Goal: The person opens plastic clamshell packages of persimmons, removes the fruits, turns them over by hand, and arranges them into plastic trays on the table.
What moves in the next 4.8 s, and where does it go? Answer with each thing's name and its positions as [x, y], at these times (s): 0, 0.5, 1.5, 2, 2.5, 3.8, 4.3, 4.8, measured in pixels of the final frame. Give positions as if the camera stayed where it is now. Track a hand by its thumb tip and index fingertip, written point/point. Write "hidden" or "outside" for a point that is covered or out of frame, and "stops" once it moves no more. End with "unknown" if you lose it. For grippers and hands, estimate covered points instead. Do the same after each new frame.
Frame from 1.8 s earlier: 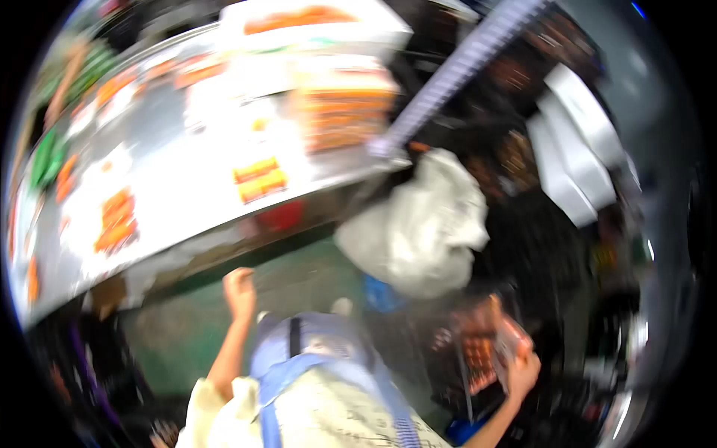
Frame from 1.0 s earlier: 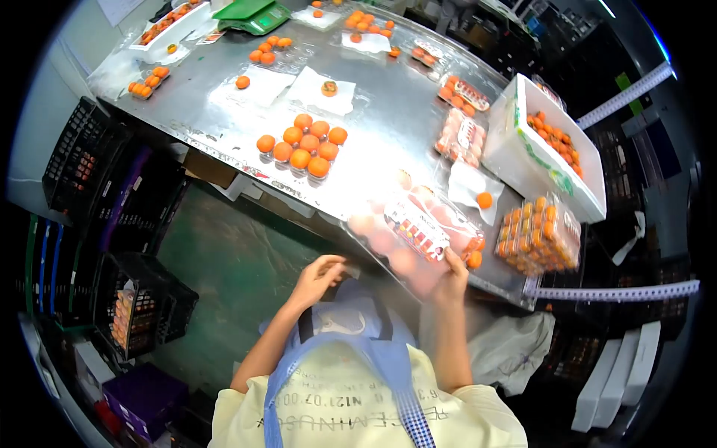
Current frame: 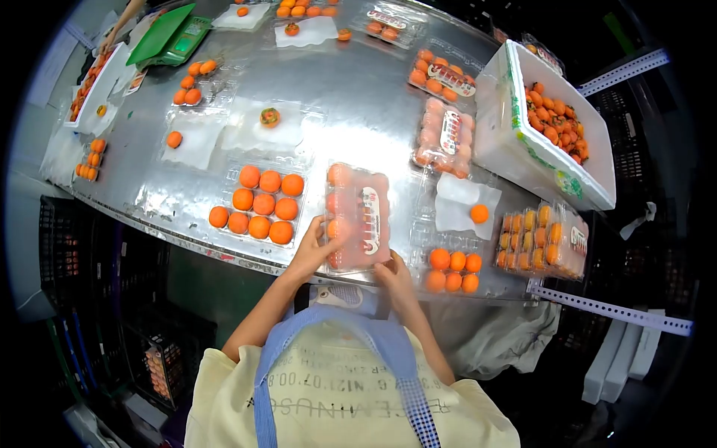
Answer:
clear clamshell of twelve persimmons: [357, 217] [352, 202] [352, 222] [365, 216] [367, 213] [369, 216] [367, 218] [360, 214]
left hand: [340, 239]/[335, 218] [322, 210]/[330, 206] [359, 266]/[364, 260] [337, 257]/[343, 243] [323, 242]/[321, 238] [320, 239]/[316, 235] [316, 252]/[316, 245] [324, 252]/[330, 245]
right hand: [376, 265]/[386, 251] [373, 250]/[381, 236] [379, 228]/[390, 206] [317, 246]/[306, 225] [319, 248]/[312, 233] [315, 252]/[312, 238] [311, 254]/[306, 239] [362, 264]/[372, 224]

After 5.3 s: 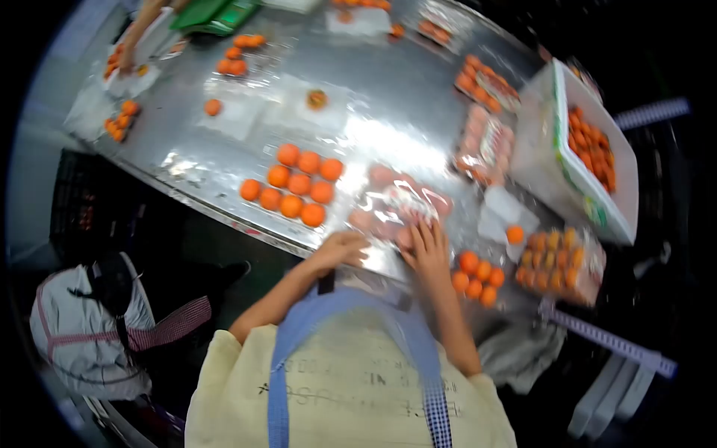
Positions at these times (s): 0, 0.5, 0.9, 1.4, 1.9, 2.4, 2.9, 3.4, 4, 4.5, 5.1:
clear clamshell of twelve persimmons: [400, 209] [401, 210] [403, 211] [407, 210] [411, 209] [401, 203] [394, 228] stops
white foam liner sheet: [504, 218] [504, 218] [504, 218] [504, 218] [504, 218] [504, 218] [504, 218] [504, 218] [504, 218] [504, 218] [499, 235]
large orange persimmon: hidden hidden hidden hidden [418, 215] [414, 218] [398, 243] stops
left hand: [366, 244]/[368, 242] [380, 256]/[391, 246] [378, 261]/[381, 252] [377, 231]/[380, 222] [385, 196]/[387, 184] [344, 219]/[347, 206] [341, 236]/[340, 226] [403, 191]/[410, 173] [403, 190]/[406, 171] [414, 192]/[418, 173] [412, 186]/[418, 174]
right hand: [403, 251]/[415, 226] [404, 248]/[414, 228] [426, 236]/[428, 218] [434, 224]/[440, 209] [461, 187]/[459, 182] [454, 131]/[454, 130] [437, 147]/[437, 146] [429, 146]/[436, 128] [445, 181]/[443, 181] [448, 189]/[452, 188] [436, 191]/[440, 178]

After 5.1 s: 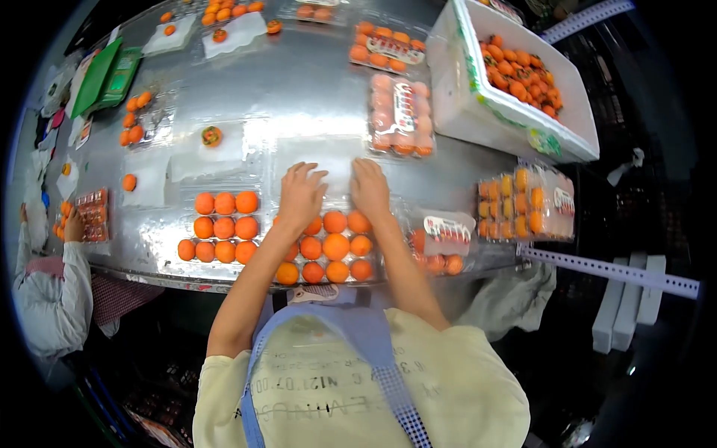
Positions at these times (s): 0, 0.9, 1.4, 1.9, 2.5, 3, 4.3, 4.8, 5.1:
partly filled clear clamshell: [441, 244] [441, 243] [438, 235] [428, 231] [431, 231] stops
white foam liner sheet: [447, 201] [448, 230] [456, 200] [439, 187] [442, 185] [444, 180] [435, 170] stops
small persimmon with calyx: [461, 192] [461, 192] [461, 192] [461, 192] hidden hidden [463, 215] [427, 184] [427, 185]
left hand: [325, 188]/[325, 173] [423, 267]/[445, 246] [430, 159]/[430, 157] [413, 163]/[408, 166] [420, 174]/[406, 169] [416, 162]/[411, 168] [404, 175]/[399, 181] [402, 181]/[390, 169] [392, 192]/[384, 174]
right hand: [356, 179]/[355, 164] [361, 218]/[360, 208] [450, 225]/[454, 212] [435, 193]/[439, 174] [440, 190]/[442, 183] [445, 174]/[445, 171] [461, 217]/[469, 203] [425, 193]/[438, 173] [425, 197]/[441, 172]

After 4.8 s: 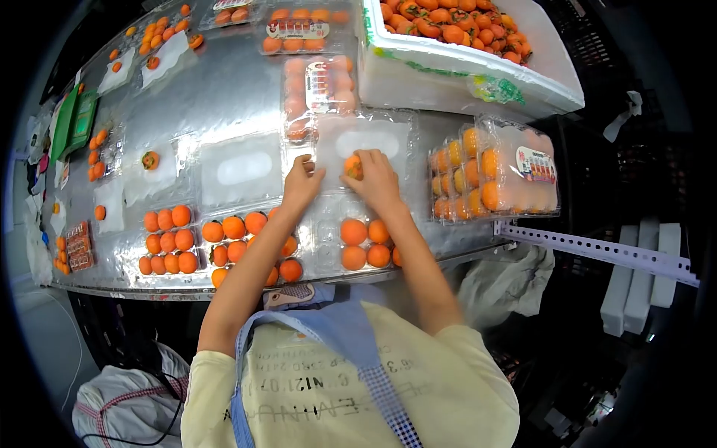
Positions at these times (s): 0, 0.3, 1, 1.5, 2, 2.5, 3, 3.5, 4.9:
large orange persimmon: [261, 247] [261, 247] [261, 247] [261, 247] [260, 243] [262, 238] [252, 245] [217, 269] [220, 268]
left hand: [321, 169]/[310, 158] [293, 186]/[285, 168] [195, 268]/[190, 260] [209, 290]/[204, 283] [212, 280]/[213, 275] [214, 276]/[214, 272] [199, 286]/[197, 269] [197, 300]/[180, 261] [184, 284]/[188, 263]
right hand: [346, 179]/[358, 153] [346, 183]/[359, 152] [349, 188]/[358, 161] [274, 257]/[271, 238] [248, 260]/[248, 238] [251, 255]/[246, 229] [234, 271]/[237, 230] [209, 279]/[208, 242] [206, 303]/[197, 255]

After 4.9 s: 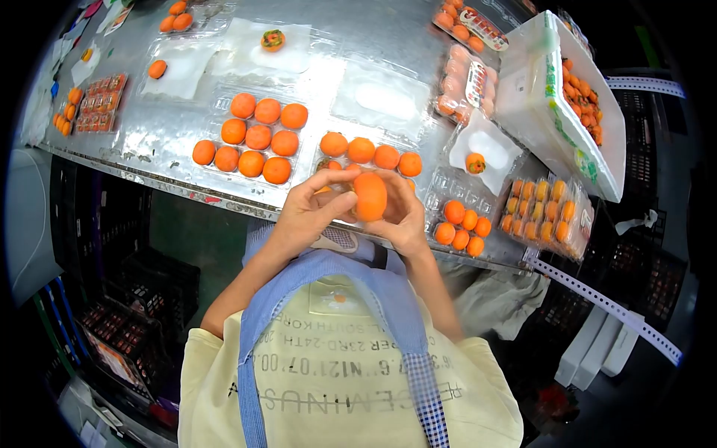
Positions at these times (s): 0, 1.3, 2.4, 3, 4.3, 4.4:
large orange persimmon: [369, 196] [355, 192] [344, 194] [349, 198] [356, 188] [355, 187]
left hand: [351, 198]/[358, 175] [352, 192]/[361, 169] [322, 166]/[357, 180] [340, 174]/[362, 194] [339, 176]/[352, 166] [338, 175]/[356, 170]
right hand: [362, 230]/[372, 171] [349, 218]/[368, 171] [345, 218]/[359, 171] [350, 205]/[356, 176] [348, 207]/[373, 164] [348, 210]/[375, 163]

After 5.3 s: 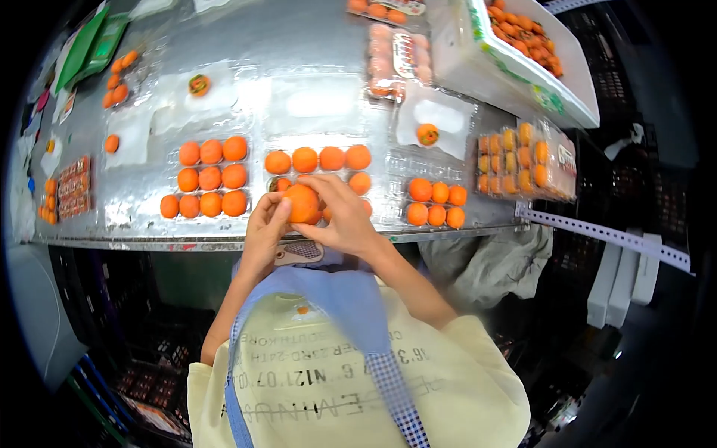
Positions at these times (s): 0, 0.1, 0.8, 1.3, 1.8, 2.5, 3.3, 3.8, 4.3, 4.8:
large orange persimmon: [299, 204] [319, 196] [425, 189] [479, 187] [420, 209] [440, 184] [447, 170] stops
left hand: [284, 200]/[289, 194] [279, 195]/[288, 190] [296, 206]/[300, 201] [335, 212]/[335, 201] [421, 214]/[414, 190] [416, 199]/[398, 183] [409, 203]/[406, 198] stops
right hand: [302, 224]/[305, 178] [319, 215]/[327, 175] [446, 188]/[421, 182] [474, 197]/[478, 178] [423, 229]/[439, 190] [438, 200]/[448, 171] [447, 180]/[452, 159] [455, 178]/[454, 160] [455, 192]/[458, 180] [444, 200]/[452, 187]

